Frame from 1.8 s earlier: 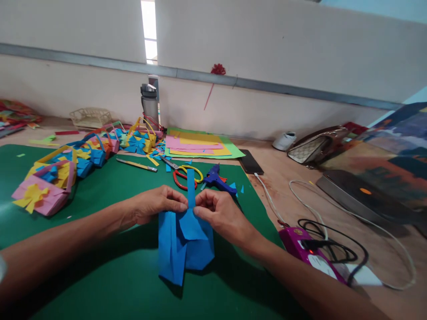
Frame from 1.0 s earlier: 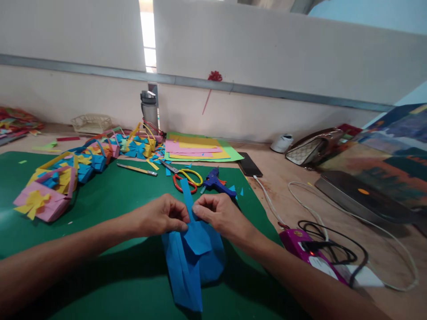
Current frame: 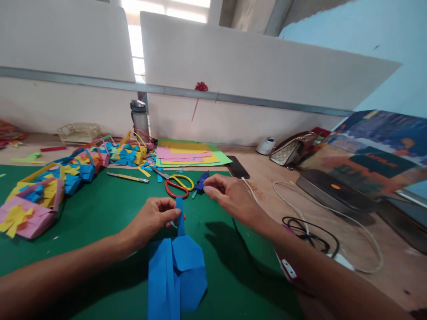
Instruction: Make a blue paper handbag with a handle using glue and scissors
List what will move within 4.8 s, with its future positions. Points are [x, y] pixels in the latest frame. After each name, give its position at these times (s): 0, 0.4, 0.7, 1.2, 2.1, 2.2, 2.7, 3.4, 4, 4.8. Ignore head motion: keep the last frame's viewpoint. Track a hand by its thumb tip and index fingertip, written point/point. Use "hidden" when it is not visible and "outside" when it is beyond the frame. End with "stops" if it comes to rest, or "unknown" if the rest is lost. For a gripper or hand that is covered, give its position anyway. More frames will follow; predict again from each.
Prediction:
blue paper handbag: [176, 275] [172, 278] [172, 276] [172, 258] stops
blue hot glue gun: [202, 183] [203, 185] [215, 170] [214, 199] [206, 210] [206, 211] [206, 212] [205, 211] [202, 212] hidden
left hand: [185, 211]/[178, 217] [182, 210]/[180, 218] [179, 211]/[178, 217] [177, 202]/[169, 213] [175, 206]/[169, 216] [175, 206]/[168, 216] [175, 208]/[167, 217] [174, 208]/[167, 218] [174, 209]/[169, 218] [175, 209]/[172, 218]
right hand: [203, 190]/[202, 191] [212, 195]/[209, 185] [216, 179]/[215, 171] [209, 219]/[205, 216] [203, 227]/[201, 227] [203, 228]/[201, 229] [204, 231]/[202, 227] [203, 229]/[203, 232] [201, 231]/[202, 235] unknown

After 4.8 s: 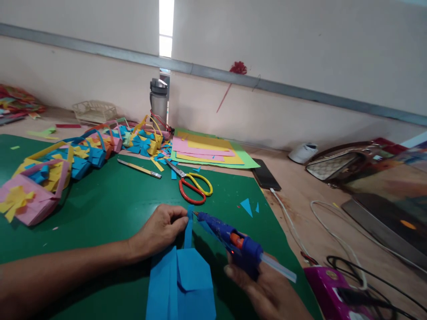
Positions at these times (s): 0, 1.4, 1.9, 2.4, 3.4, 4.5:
blue paper handbag: [180, 284] [179, 285] [178, 287] [177, 297] [181, 300] [188, 314]
blue hot glue gun: hidden [231, 243] [232, 239] [255, 191] [226, 192] [226, 192]
left hand: [190, 220]/[185, 230] [191, 220]/[186, 232] [191, 222]/[184, 232] [192, 220]/[183, 229] [193, 224]/[189, 223] [177, 254]/[179, 253]

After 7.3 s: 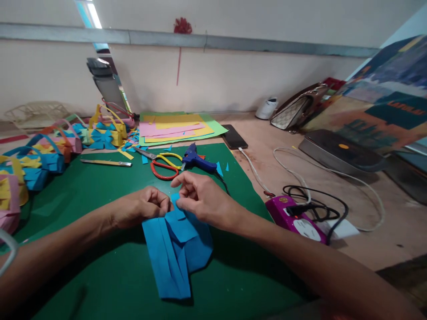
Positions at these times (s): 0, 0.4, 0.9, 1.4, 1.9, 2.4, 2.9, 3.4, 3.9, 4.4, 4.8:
left hand: [163, 218]/[160, 217] [171, 214]/[168, 214] [172, 214]/[167, 215] [173, 214]/[167, 215] [174, 215]/[167, 216] [174, 214]/[169, 215] [176, 203]/[164, 214] [177, 212]/[168, 219] [178, 214]/[170, 221] [178, 215]/[174, 218] [180, 215]/[174, 218]

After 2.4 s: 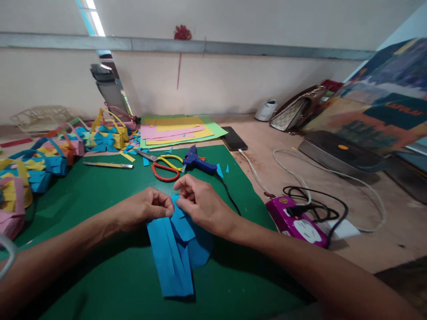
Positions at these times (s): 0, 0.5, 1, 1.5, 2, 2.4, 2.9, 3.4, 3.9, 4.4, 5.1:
blue paper handbag: [179, 248] [179, 248] [182, 253] [182, 254] [183, 250] [183, 249] [180, 250] [179, 239] [180, 242] [159, 211] [169, 209]
left hand: [175, 215]/[170, 216] [177, 205]/[165, 215] [178, 212]/[170, 221] [179, 215]/[171, 222] [179, 216]/[175, 219] [181, 216]/[175, 219] [183, 215]/[172, 217] [179, 209]/[170, 216] [178, 218]/[173, 219] [157, 196]/[156, 199] [165, 195]/[157, 197]
right hand: [180, 200]/[175, 193] [183, 199]/[176, 192] [185, 201]/[176, 192] [185, 201]/[176, 191] [184, 200]/[177, 191] [183, 200]/[177, 192] [182, 198]/[177, 190] [181, 207]/[183, 214] [185, 210]/[184, 217] [166, 192]/[157, 194] [187, 160]/[199, 189]

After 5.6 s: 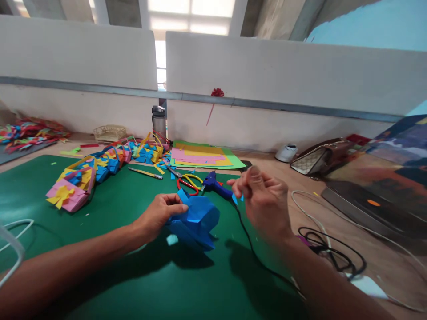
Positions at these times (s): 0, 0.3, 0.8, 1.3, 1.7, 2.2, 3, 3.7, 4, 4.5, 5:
blue paper handbag: [193, 221] [197, 219] [195, 221] [197, 215] [200, 212] [199, 216] [200, 219] [200, 221] [200, 223] [200, 225] [203, 229]
left hand: [191, 207]/[182, 209] [194, 205]/[185, 208] [194, 206]/[191, 211] [198, 209]/[195, 214] [192, 203]/[197, 201] [194, 202]/[202, 199] [193, 204]/[205, 198] [196, 205]/[205, 199] [197, 205]/[205, 204] [196, 207]/[200, 212] [196, 208]/[198, 214]
right hand: [251, 162]/[249, 187] [238, 165]/[236, 176] [197, 205]/[194, 203] [197, 209]/[197, 209] [201, 201]/[202, 207] [199, 205]/[200, 210] [201, 207]/[200, 211] [201, 207]/[201, 214] [201, 206]/[200, 214] [201, 207]/[202, 213] [204, 209]/[202, 209]

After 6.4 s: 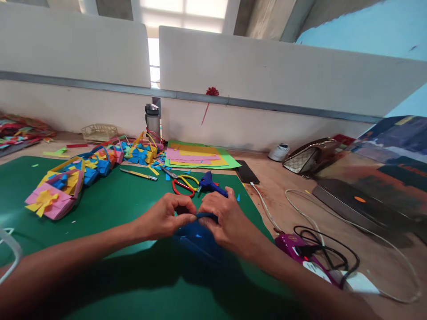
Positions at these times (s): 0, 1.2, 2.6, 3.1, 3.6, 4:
blue paper handbag: [200, 240] [198, 242] [178, 206] [184, 224] stops
left hand: [195, 217]/[192, 222] [193, 216]/[186, 223] [161, 199]/[160, 206] [163, 209]/[164, 215] [155, 223]/[161, 223] [158, 224]/[163, 221]
right hand: [202, 219]/[203, 225] [200, 218]/[200, 224] [217, 201]/[215, 209] [212, 215]/[209, 224] [209, 225]/[204, 222] [206, 226]/[203, 226]

